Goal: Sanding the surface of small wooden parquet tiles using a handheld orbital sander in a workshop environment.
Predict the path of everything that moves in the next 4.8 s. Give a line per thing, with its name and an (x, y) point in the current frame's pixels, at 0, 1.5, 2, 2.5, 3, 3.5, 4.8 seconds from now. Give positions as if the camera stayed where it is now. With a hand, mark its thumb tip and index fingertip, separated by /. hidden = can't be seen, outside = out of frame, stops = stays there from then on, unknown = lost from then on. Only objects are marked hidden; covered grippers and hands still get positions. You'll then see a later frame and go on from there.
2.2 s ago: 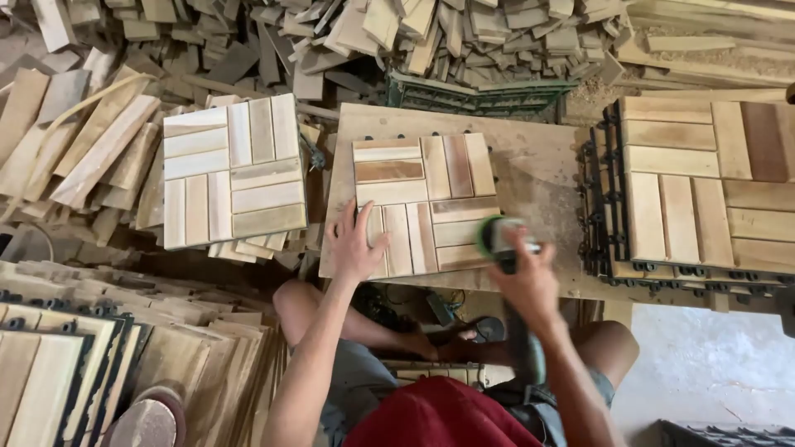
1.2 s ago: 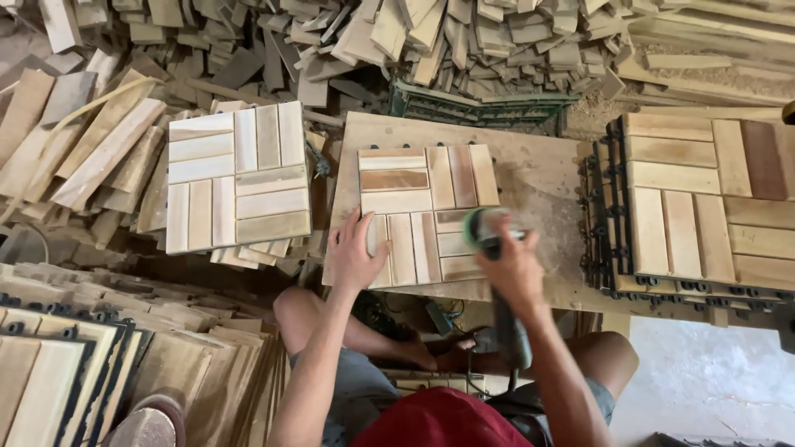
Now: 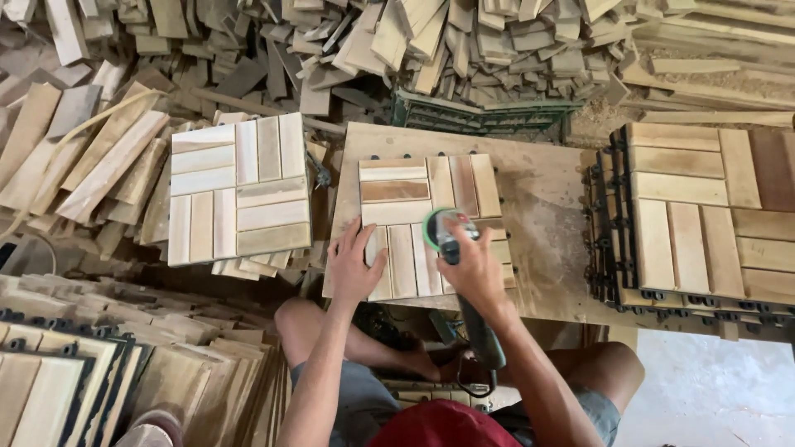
handheld power sander with green pad: (466, 283) (432, 266) (503, 244) (403, 263) (412, 260) (440, 258) (469, 251)
left hand: (387, 248)/(376, 226) (382, 247)/(363, 222) (381, 247)/(364, 223) (357, 244)/(348, 232) (347, 244)/(345, 231) (349, 245)/(351, 234) (360, 244)/(364, 237)
right hand: (440, 263)/(448, 226) (404, 243)/(408, 204) (484, 214)/(502, 180) (371, 243)/(371, 202) (384, 238)/(385, 199) (412, 236)/(417, 196) (447, 226)/(458, 188)

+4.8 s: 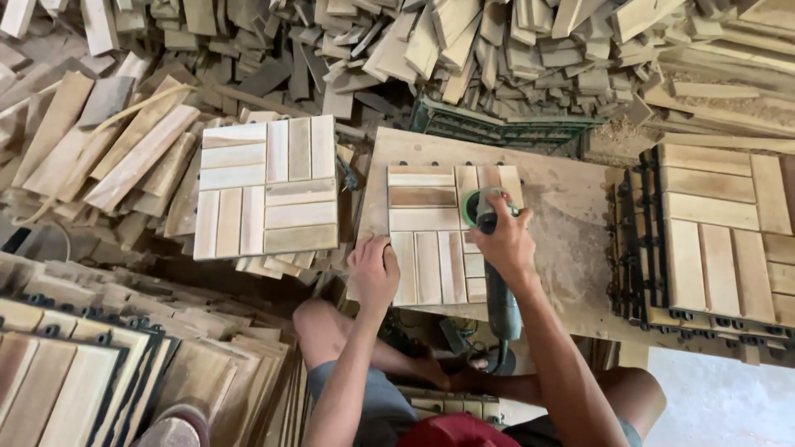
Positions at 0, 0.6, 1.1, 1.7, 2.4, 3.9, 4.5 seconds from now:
handheld power sander with green pad: (497, 261) (435, 267) (497, 261) (452, 267) (509, 251) (427, 236) (507, 225)
right hand: (475, 235)/(488, 197) (408, 246)/(407, 207) (473, 236)/(486, 195) (425, 245)/(428, 204) (489, 225)/(505, 195) (401, 216)/(403, 177) (487, 199)/(501, 169)

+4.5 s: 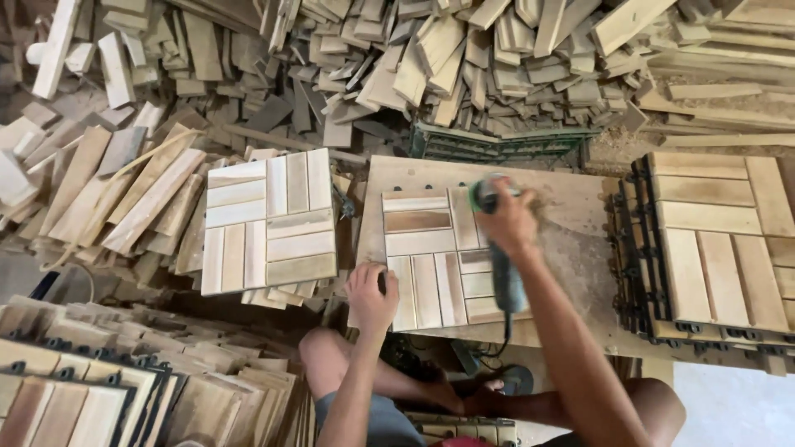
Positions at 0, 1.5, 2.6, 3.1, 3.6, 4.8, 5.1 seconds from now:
handheld power sander with green pad: (502, 242) (519, 221) (478, 209) (546, 210) (547, 254) (612, 430) (608, 426)
left hand: (392, 274)/(387, 271) (397, 271)/(387, 255) (393, 267)/(386, 260) (394, 268)/(386, 261) (394, 270)/(385, 261) (428, 226)/(416, 191) (429, 237)/(402, 206)
right hand: (479, 217)/(491, 187) (499, 196)/(516, 163) (430, 196)/(432, 161) (501, 191)/(512, 157) (523, 223)/(540, 196) (590, 392)/(608, 350) (586, 385)/(603, 342)

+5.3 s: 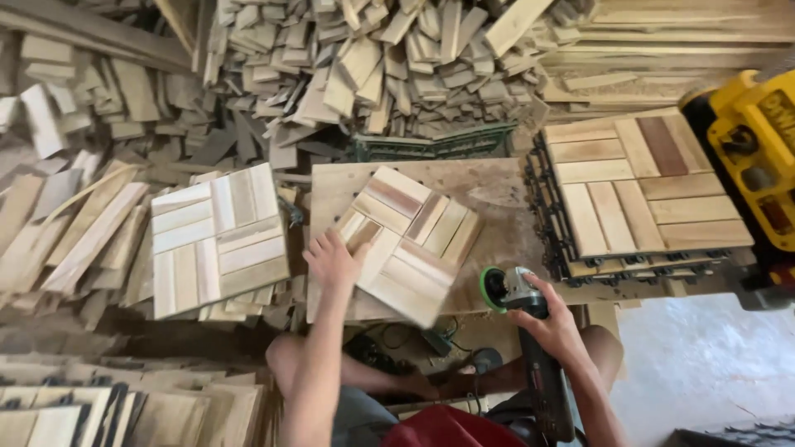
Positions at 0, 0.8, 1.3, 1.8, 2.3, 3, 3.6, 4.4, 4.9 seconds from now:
handheld power sander with green pad: (538, 348) (412, 244) (403, 219) (482, 184) (511, 248) (562, 347) (525, 318) (374, 258) (439, 234)
square wooden parquet tile: (402, 241) (415, 249) (417, 243) (421, 244) (420, 245) (423, 250) (399, 267) (402, 285) (402, 283)
left hand: (370, 246)/(330, 233) (380, 274)/(351, 259) (381, 269)/(353, 259) (380, 271)/(350, 259) (379, 273)/(350, 259) (385, 259)/(355, 226) (368, 289)/(324, 281) (404, 304)/(369, 278) (404, 303)/(368, 277)
right hand: (506, 314)/(523, 271) (371, 236)/(362, 197) (360, 218)/(350, 189) (448, 171)/(455, 143) (477, 215)/(491, 192) (527, 305)/(545, 270) (483, 286)/(495, 244) (321, 256)/(309, 224) (394, 224)/(387, 193)

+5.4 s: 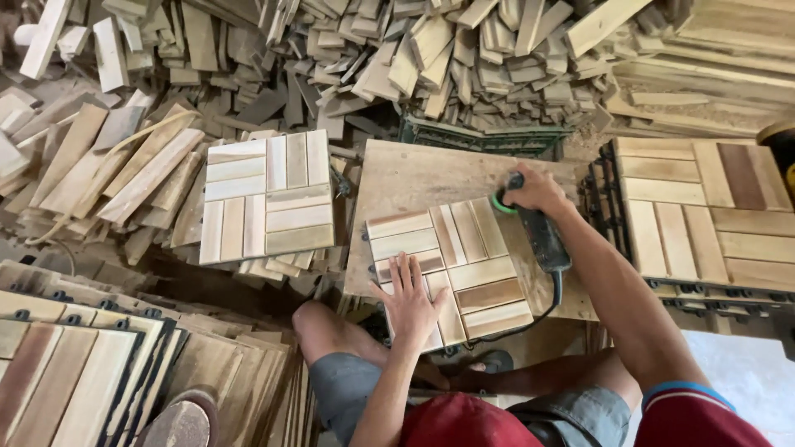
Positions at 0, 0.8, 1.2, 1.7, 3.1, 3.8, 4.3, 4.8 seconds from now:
handheld power sander with green pad: (538, 223) (580, 272) (491, 247) (470, 249) (559, 277) (567, 259) (548, 240) (551, 232)
square wooden parquet tile: (447, 272) (434, 288) (458, 297) (458, 297) (458, 299) (460, 295) (437, 271) (441, 267)
left hand: (448, 291)/(414, 260) (411, 284)/(361, 264) (428, 316)/(389, 307) (431, 314)/(390, 308) (434, 316)/(390, 313) (428, 308)/(390, 312) (385, 255)/(365, 267) (416, 280)/(381, 255)
right hand: (505, 202)/(514, 171) (562, 225)/(566, 209) (451, 229)/(445, 195) (418, 235)/(412, 200) (581, 247)/(545, 237) (555, 306)/(554, 314) (538, 284)/(548, 290) (539, 278)/(555, 285)

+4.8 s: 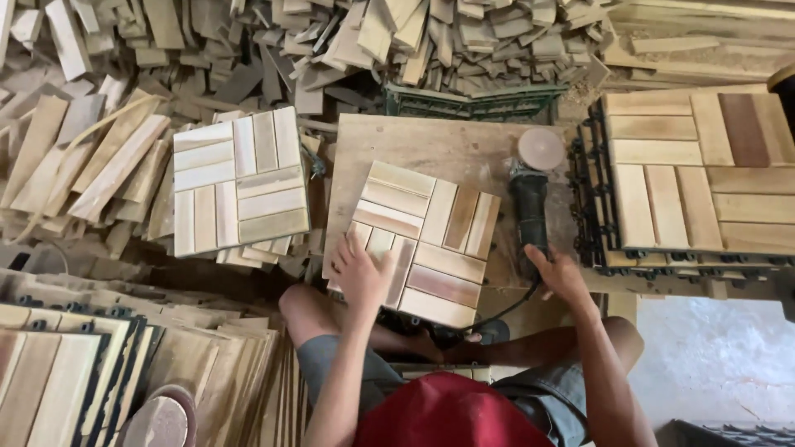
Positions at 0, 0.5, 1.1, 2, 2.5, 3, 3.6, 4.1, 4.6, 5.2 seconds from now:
square wooden parquet tile: (417, 242) (415, 222) (413, 220) (412, 210) (406, 216) (406, 216) (407, 215) (408, 219) (409, 235) (408, 234)
left hand: (391, 256)/(353, 233) (387, 215)/(365, 186) (377, 217)/(352, 198) (389, 217)/(379, 194) (390, 251)/(371, 222) (389, 237)/(371, 223) (382, 233)/(371, 224) (381, 232)/(372, 221) (373, 204)/(364, 192) (377, 236)/(357, 217)
right hand: (519, 248)/(539, 253) (433, 298)/(432, 291) (477, 343)/(489, 335) (480, 297)/(488, 293) (442, 278)/(472, 249) (462, 229)/(474, 199) (402, 266)/(398, 237) (460, 246)/(475, 221) (412, 320)/(416, 303) (485, 216)/(472, 209)

